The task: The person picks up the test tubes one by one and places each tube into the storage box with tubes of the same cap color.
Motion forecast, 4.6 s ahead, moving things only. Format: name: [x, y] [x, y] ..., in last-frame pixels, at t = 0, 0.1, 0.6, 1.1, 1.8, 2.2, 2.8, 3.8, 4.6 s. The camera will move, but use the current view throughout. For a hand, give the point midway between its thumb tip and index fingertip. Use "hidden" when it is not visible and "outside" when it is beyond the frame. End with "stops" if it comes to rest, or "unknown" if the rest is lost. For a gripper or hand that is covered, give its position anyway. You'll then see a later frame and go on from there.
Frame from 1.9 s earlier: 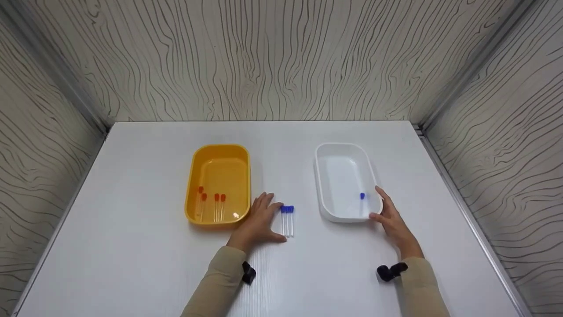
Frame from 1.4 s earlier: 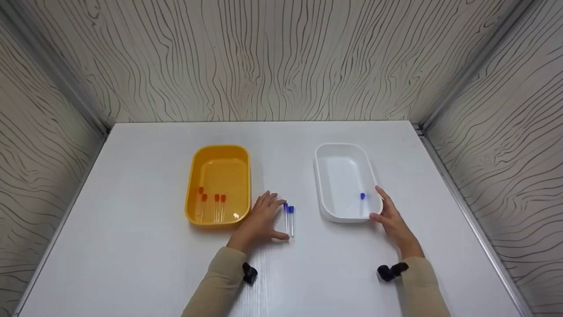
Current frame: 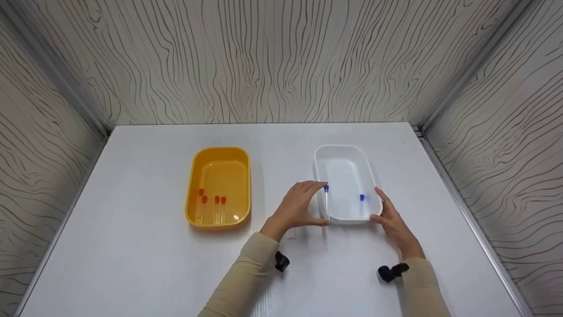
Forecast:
clear test tube with blue cap: [327, 203] [332, 204] [346, 198] [348, 198] [344, 200] [341, 202] [335, 205] stops
left hand: [335, 211] [340, 211] [353, 205] stops

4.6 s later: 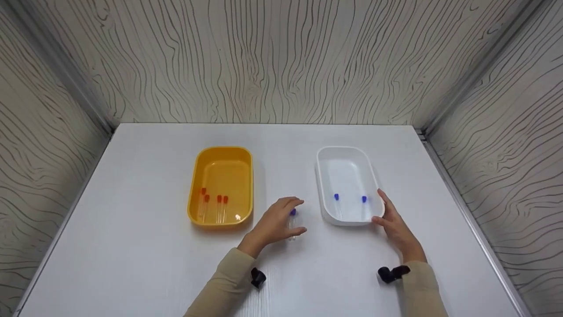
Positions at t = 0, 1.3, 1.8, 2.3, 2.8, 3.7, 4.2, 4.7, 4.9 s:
clear test tube with blue cap: [290, 219] [290, 219] [290, 219] [290, 223] [292, 216] [311, 203] [330, 203] [341, 201] [344, 200]
left hand: [311, 222] [297, 231] [298, 231] [297, 231] [302, 224] [320, 210] [336, 209] [348, 208] [351, 207]

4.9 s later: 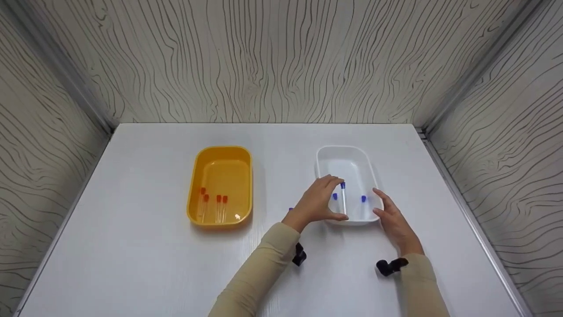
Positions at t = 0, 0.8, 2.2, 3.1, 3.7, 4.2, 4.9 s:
left hand: [351, 206] [354, 205] [354, 206] [350, 204] [336, 207] [322, 218] [305, 232]

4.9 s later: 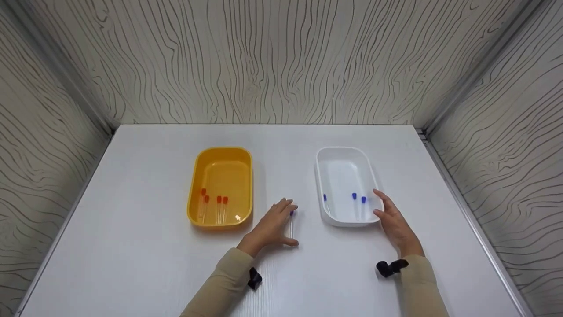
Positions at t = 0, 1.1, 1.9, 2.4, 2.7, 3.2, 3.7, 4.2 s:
clear test tube with blue cap: [292, 225] [292, 224] [301, 216] [314, 210] [322, 207] [335, 203] [344, 200] [346, 198]
left hand: [305, 233] [300, 232] [308, 222] [322, 216] [330, 214] [342, 210] [350, 207] [353, 204]

